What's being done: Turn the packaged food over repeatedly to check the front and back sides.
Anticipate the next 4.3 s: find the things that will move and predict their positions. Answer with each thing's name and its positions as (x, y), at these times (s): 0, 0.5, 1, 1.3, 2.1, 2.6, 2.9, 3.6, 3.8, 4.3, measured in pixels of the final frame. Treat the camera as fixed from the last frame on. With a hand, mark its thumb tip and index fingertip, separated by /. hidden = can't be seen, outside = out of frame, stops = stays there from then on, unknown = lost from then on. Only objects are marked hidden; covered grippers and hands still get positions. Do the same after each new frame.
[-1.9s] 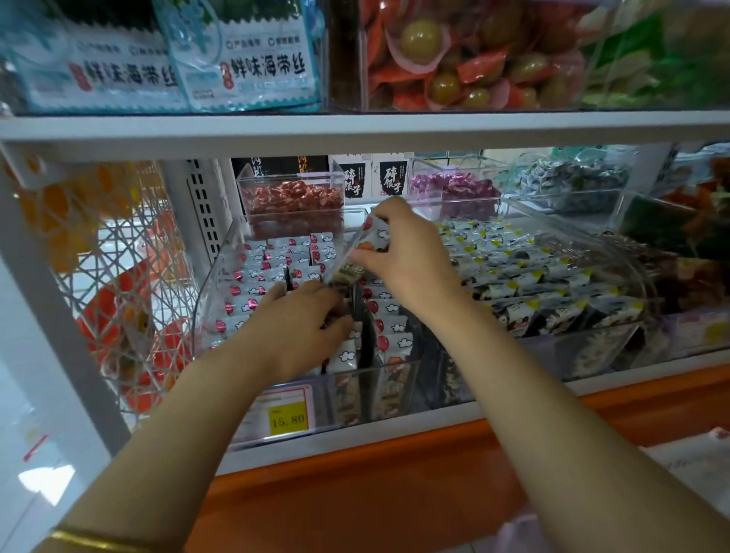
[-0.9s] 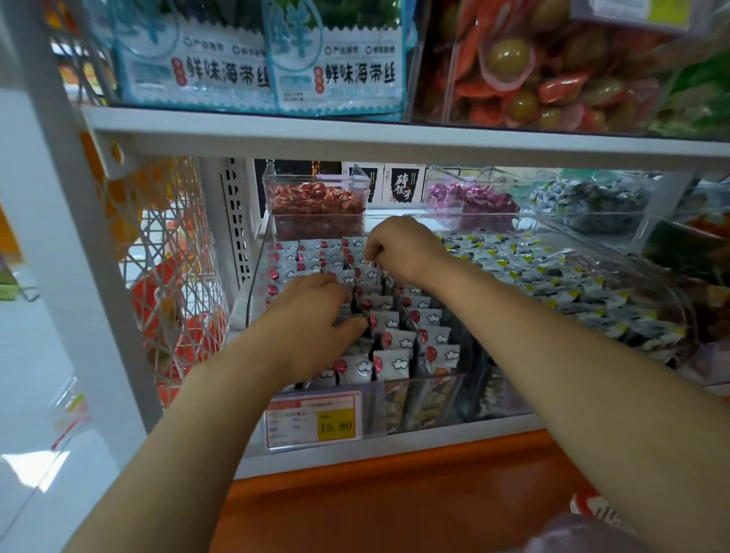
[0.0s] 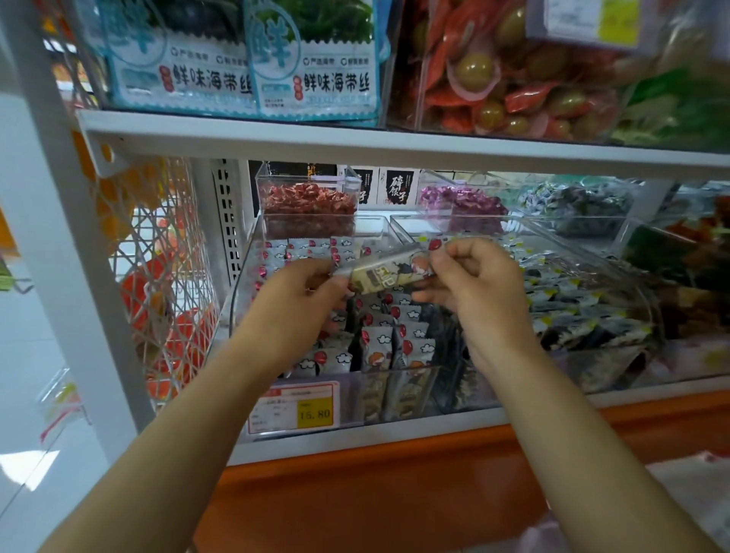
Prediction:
small cartoon-printed snack bar: (386, 271) (382, 264) (390, 267) (388, 274) (389, 306) (389, 301) (386, 302) (387, 268) (435, 246) (420, 247)
left hand: (342, 269)/(340, 252) (330, 261)/(334, 267) (348, 274)/(359, 273) (362, 286)/(364, 247) (369, 282)/(362, 303) (378, 306)/(385, 275) (361, 297)/(379, 265) (349, 258)/(363, 260) (331, 251)/(325, 230) (371, 291)/(357, 290)
right hand: (435, 254)/(433, 258) (438, 273)/(434, 266) (449, 260)/(443, 254) (420, 272)/(431, 255) (411, 273)/(414, 284) (413, 270)/(409, 282) (418, 281)/(416, 296) (414, 262)/(409, 253) (448, 239)/(458, 239) (422, 235)/(438, 234)

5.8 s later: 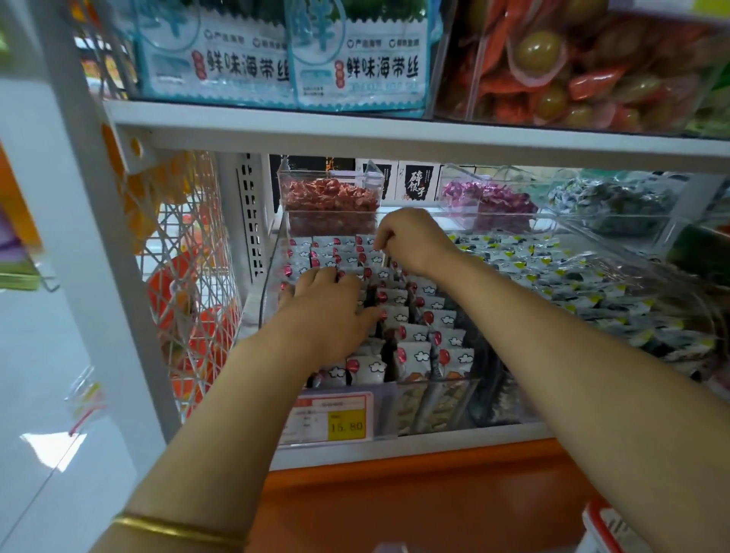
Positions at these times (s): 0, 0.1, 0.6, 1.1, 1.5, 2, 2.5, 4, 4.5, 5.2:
small cartoon-printed snack bar: (386, 259) (385, 255) (383, 235) (429, 281) (415, 277) (431, 273) (443, 275) (434, 301) (452, 238) (443, 239)
left hand: (376, 304)/(355, 275) (374, 308)/(356, 276) (341, 277)/(339, 262) (370, 274)/(386, 285) (345, 269)/(360, 284) (368, 274)/(376, 285) (381, 262)/(383, 266) (409, 293)/(414, 273) (376, 252)/(362, 225) (393, 276)/(372, 278)
right hand: (392, 239)/(373, 246) (387, 232)/(371, 235) (420, 208)/(411, 212) (487, 267)/(483, 272) (480, 278)/(472, 279) (490, 286)/(487, 272) (507, 279)/(505, 254) (464, 267)/(463, 280) (465, 221)/(472, 212) (453, 219)/(472, 204)

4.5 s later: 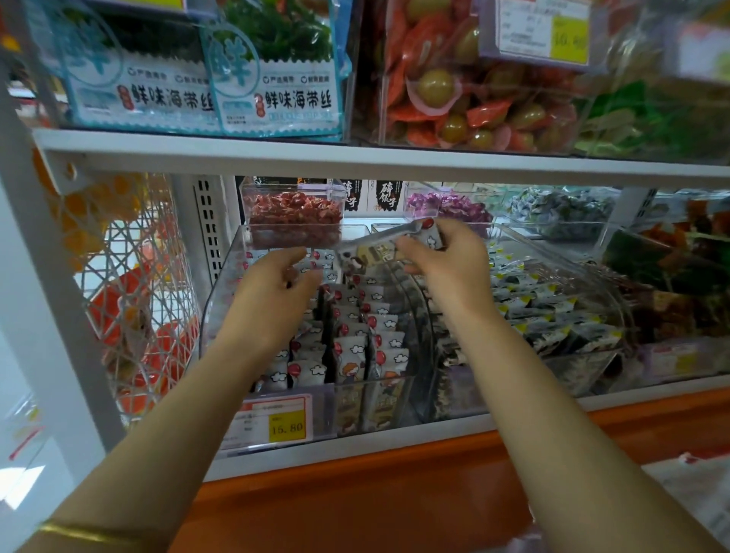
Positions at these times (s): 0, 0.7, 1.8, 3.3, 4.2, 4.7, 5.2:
small cartoon-printed snack bar: (388, 247) (385, 248) (340, 249) hidden hidden hidden hidden
small cartoon-printed snack bar: hidden hidden hidden (348, 254) (356, 270) (354, 281) (368, 298)
left hand: (315, 262)/(305, 237) (343, 284)/(325, 287) (344, 290)/(338, 282) (289, 260)/(284, 234) (302, 285)/(308, 264) (315, 283)/(305, 275) (347, 307)/(347, 271)
right hand: (398, 232)/(405, 223) (391, 230)/(411, 216) (327, 256)/(333, 243) (385, 230)/(389, 236) (413, 283)/(411, 269) (414, 275)/(405, 281) (407, 272)/(403, 292)

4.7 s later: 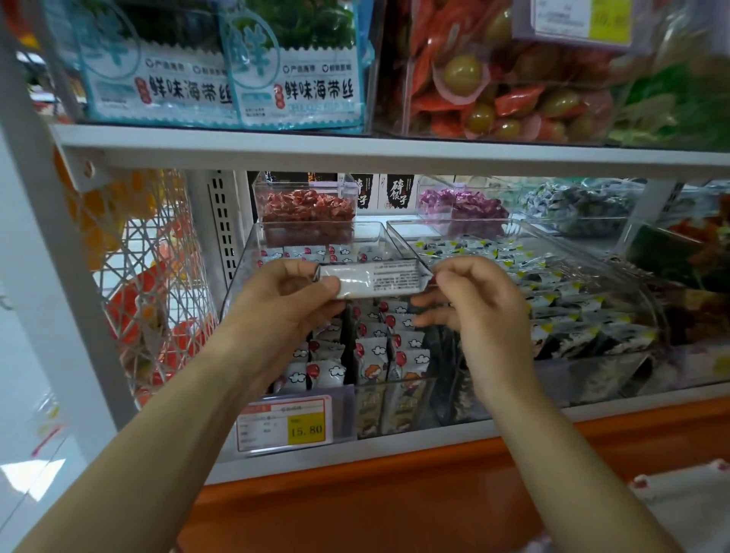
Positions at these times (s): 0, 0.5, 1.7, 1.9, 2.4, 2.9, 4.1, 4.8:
small cartoon-printed snack bar: (374, 279) (389, 297) (410, 258) (427, 247) (423, 251) (376, 233) (352, 260) hidden
left hand: (333, 281)/(324, 274) (368, 306)/(367, 269) (331, 248)/(335, 247) (321, 241)/(332, 229) (345, 266)/(338, 262) (345, 278)/(338, 275) (347, 274)/(335, 269) (345, 277)/(333, 257)
right hand: (436, 273)/(428, 280) (429, 270)/(426, 291) (429, 251)/(435, 251) (428, 246)/(450, 241) (424, 246)/(446, 242) (373, 226)/(385, 212) (341, 245)/(344, 230) (357, 233)/(344, 233)

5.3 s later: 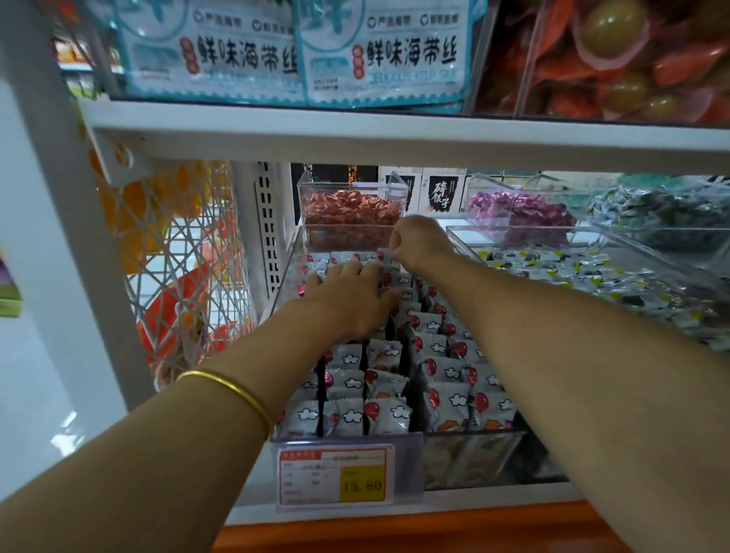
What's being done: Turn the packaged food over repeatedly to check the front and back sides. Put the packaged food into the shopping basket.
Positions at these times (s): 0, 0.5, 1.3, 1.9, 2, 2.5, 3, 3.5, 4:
small cartoon-printed snack bar: (395, 262) (416, 297) (422, 320) (419, 331) (421, 331) (443, 331) (524, 327) outside outside
left hand: (398, 287)/(376, 262) (421, 328)/(380, 237) (443, 328)/(438, 269) (406, 306)/(445, 301) (405, 304)/(447, 300) (465, 348)/(469, 289) (551, 377)/(542, 346) outside outside
right hand: (396, 244)/(396, 244) (465, 254)/(465, 260) (450, 331)/(451, 322) (449, 347)/(458, 334) (451, 347)/(458, 334) (484, 336)/(483, 318) (586, 345)/(562, 289) outside outside

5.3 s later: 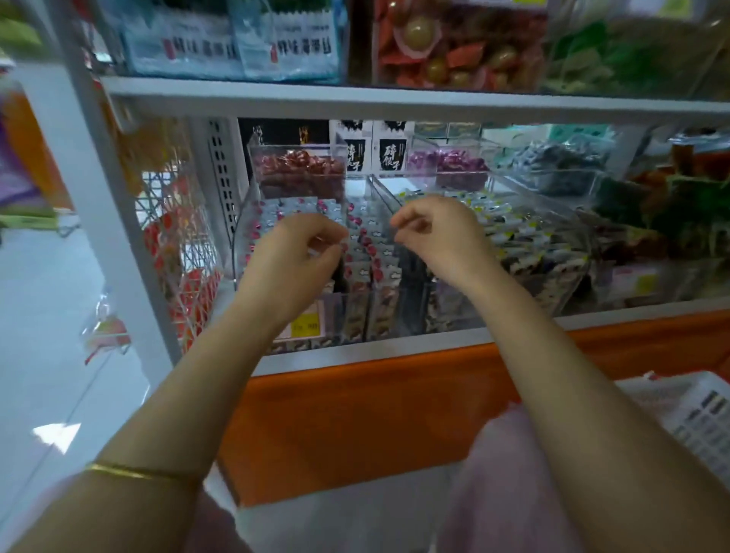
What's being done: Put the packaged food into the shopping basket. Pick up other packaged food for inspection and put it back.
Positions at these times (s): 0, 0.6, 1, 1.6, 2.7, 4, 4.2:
small cartoon-printed snack bar: (384, 301) (386, 280) (407, 224) (372, 220) (371, 232) (360, 244) (361, 243)
left hand: (336, 236)/(347, 226) (337, 231)/(348, 223) (363, 230)/(368, 215) (321, 213)/(333, 208) (338, 236)/(350, 190) (327, 228)/(343, 211) (324, 229)/(341, 218)
right hand: (397, 229)/(386, 226) (381, 240)/(388, 244) (446, 187)/(440, 199) (422, 198)/(424, 225) (392, 216)/(389, 218) (391, 224)/(384, 242) (393, 223)/(383, 239)

